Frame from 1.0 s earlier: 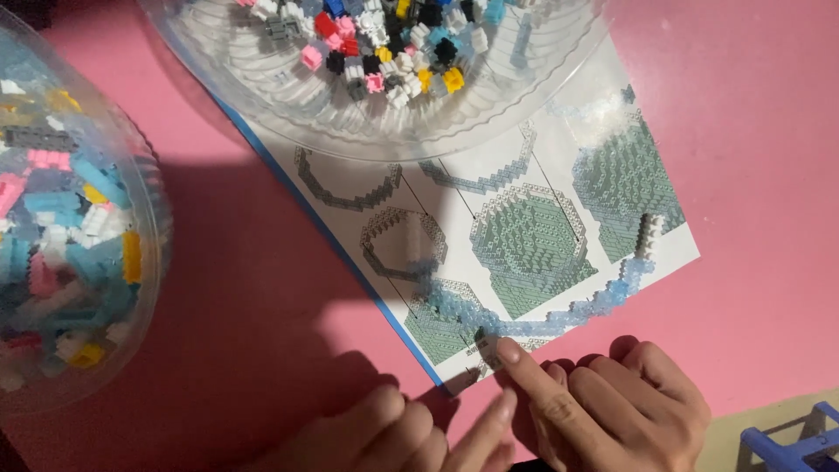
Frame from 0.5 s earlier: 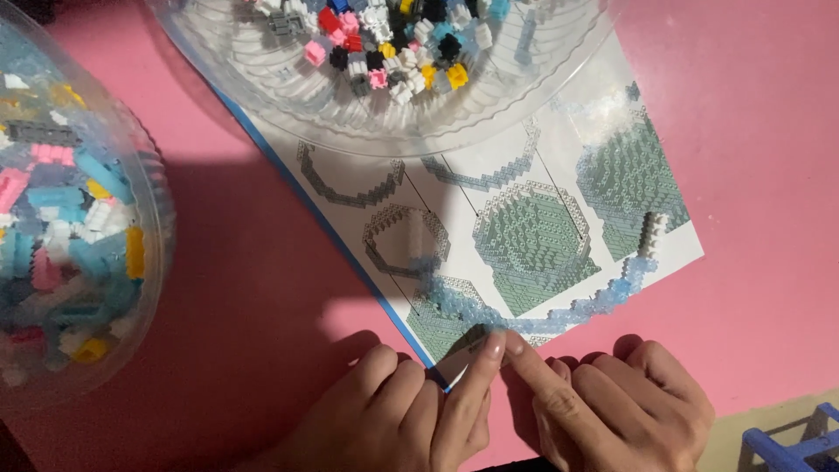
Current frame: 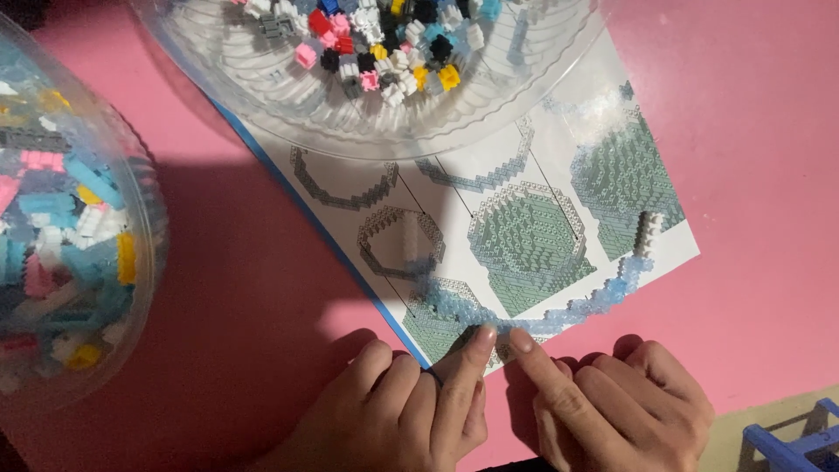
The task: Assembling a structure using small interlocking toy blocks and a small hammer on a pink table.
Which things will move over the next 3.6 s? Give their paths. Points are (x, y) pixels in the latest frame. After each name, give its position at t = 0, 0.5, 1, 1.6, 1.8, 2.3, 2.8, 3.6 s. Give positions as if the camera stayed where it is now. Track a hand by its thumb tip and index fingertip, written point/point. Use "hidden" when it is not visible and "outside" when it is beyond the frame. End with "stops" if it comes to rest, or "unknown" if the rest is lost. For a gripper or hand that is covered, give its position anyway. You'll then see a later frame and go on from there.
left hand: (495, 380)/(478, 325) (507, 379)/(505, 329) (514, 372)/(513, 325) (508, 388)/(485, 320) (513, 388)/(483, 316) (511, 383)/(478, 312) (501, 383)/(477, 314) (502, 376)/(463, 300)
right hand: (546, 361)/(517, 333) (589, 372)/(545, 334) (610, 370)/(558, 327) (610, 362)/(560, 326) (598, 340)/(569, 319) (573, 341)/(560, 318) (602, 336)/(577, 316) (629, 348)/(584, 319)

